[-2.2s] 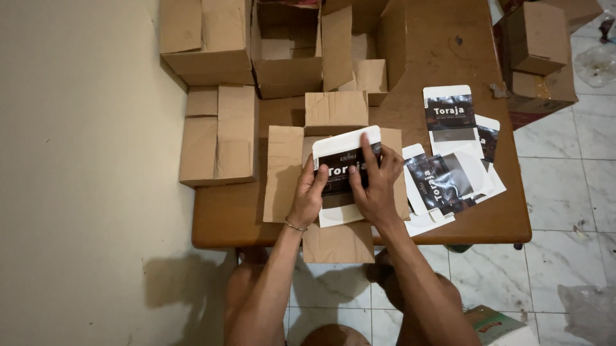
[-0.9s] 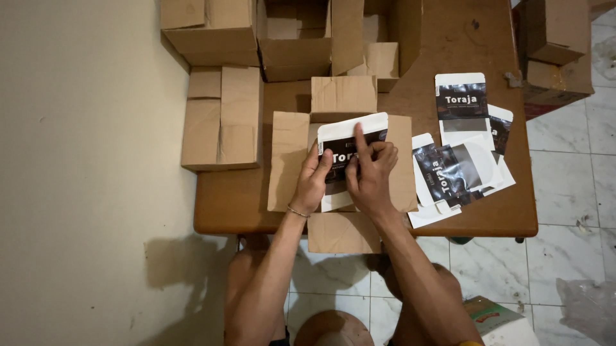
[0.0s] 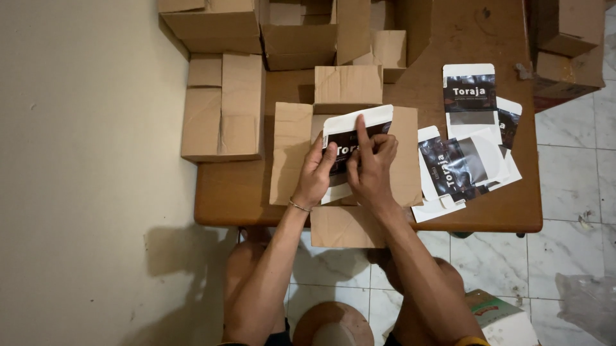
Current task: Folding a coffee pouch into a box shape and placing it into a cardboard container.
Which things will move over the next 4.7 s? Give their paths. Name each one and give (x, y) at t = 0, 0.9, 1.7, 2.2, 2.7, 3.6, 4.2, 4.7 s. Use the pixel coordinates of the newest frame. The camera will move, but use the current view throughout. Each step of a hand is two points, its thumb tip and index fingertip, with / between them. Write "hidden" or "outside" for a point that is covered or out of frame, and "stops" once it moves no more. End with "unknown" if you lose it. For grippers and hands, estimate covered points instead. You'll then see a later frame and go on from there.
left hand: (335, 145)/(340, 122) (340, 146)/(349, 125) (344, 153)/(352, 129) (346, 153)/(353, 128) (344, 152)/(352, 129) (337, 149)/(350, 138) (334, 148)/(345, 131) (332, 147)/(341, 130)
right hand: (354, 152)/(358, 117) (352, 153)/(353, 121) (349, 152)/(348, 124) (351, 152)/(352, 124) (349, 156)/(353, 125) (350, 161)/(372, 119) (352, 159)/(352, 124) (352, 159)/(351, 125)

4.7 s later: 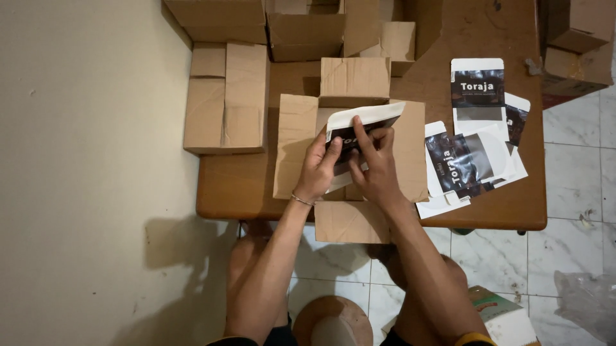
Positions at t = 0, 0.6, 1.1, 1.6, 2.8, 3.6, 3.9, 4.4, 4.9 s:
left hand: (336, 140)/(346, 122) (342, 140)/(353, 136) (339, 137)/(352, 138) (337, 137)/(351, 139) (332, 136)/(343, 139) (334, 133)/(346, 135) (338, 134)/(348, 136) (340, 135)/(350, 130) (337, 126)/(340, 121)
right hand: (355, 152)/(356, 118) (353, 157)/(372, 112) (352, 155)/(383, 109) (353, 153)/(386, 110) (353, 152)/(393, 105) (352, 153)/(367, 113) (351, 152)/(373, 108) (353, 152)/(361, 113) (367, 133)/(399, 96)

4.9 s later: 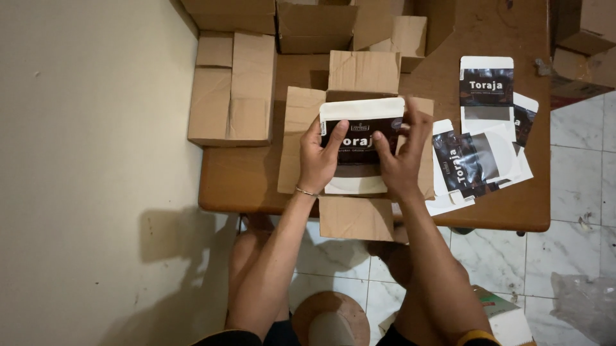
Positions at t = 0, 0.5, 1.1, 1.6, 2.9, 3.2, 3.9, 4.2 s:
black and white Toraja coffee pouch: (360, 146) (359, 151) (374, 148) (370, 150) (362, 157) (369, 152) stops
left hand: (346, 124)/(349, 118) (341, 120)/(326, 100) (361, 133)/(345, 95) (359, 134)/(344, 94) (358, 141)/(379, 120) (364, 139)/(378, 113) (366, 147)/(366, 107) (366, 150)/(379, 116)
right hand: (375, 132)/(409, 95) (367, 147)/(370, 143) (388, 139)/(388, 132) (385, 154)/(382, 137) (411, 133)/(378, 128) (414, 130)/(381, 124) (404, 133)/(366, 128) (401, 136)/(366, 132)

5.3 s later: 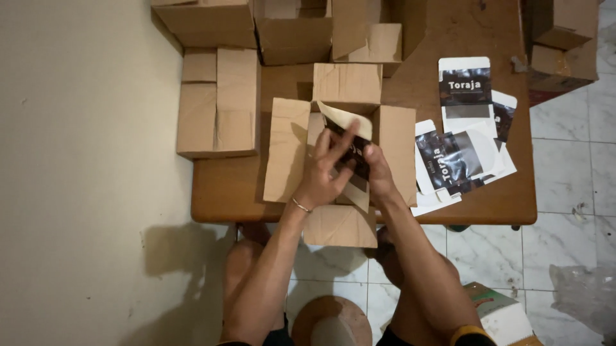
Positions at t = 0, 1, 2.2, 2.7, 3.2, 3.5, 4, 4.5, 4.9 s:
right hand: (365, 145)/(344, 136) (361, 139)/(340, 137) (362, 140)/(342, 134) (368, 132)/(358, 129) (371, 136)/(350, 129) (370, 139)/(353, 134) (369, 134)/(352, 128) (378, 138)/(364, 136) (387, 138)/(363, 132)

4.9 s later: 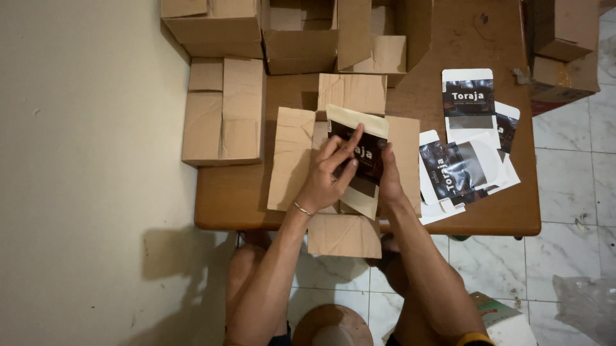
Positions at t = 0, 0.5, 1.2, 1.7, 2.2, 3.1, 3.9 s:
left hand: (356, 161)/(363, 131) (358, 162)/(361, 127) (354, 159)/(339, 112) (354, 162)/(348, 120) (348, 156)/(355, 123) (351, 159)/(349, 121) (344, 152)/(345, 116)
right hand: (393, 144)/(368, 137) (390, 135)/(381, 135) (378, 143)/(371, 141) (388, 139)/(374, 138) (398, 142)/(388, 138) (396, 135)/(380, 139) (391, 132)/(381, 136)

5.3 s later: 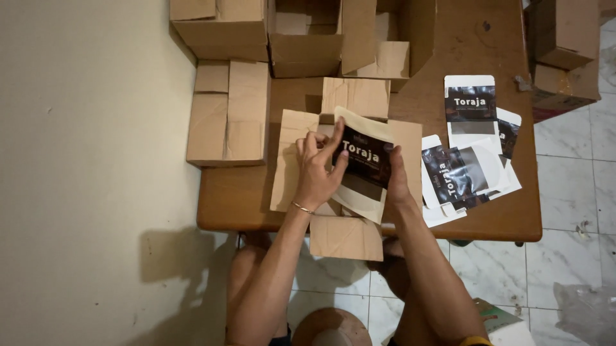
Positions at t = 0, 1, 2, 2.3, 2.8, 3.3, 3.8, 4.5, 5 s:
black and white Toraja coffee pouch: (362, 163) (367, 164) (353, 163) stops
left hand: (346, 153)/(344, 121) (351, 150)/(343, 115) (341, 152)/(328, 115) (334, 145)/(326, 112) (332, 148)/(330, 117) (340, 150)/(323, 118) (347, 149)/(333, 115) (347, 151)/(337, 118) (346, 152)/(336, 124)
right hand: (392, 138)/(382, 138) (398, 137)/(384, 138) (380, 141)/(373, 134) (362, 150)/(394, 113) (361, 151)/(385, 113) (353, 155)/(379, 117) (349, 158)/(377, 118) stops

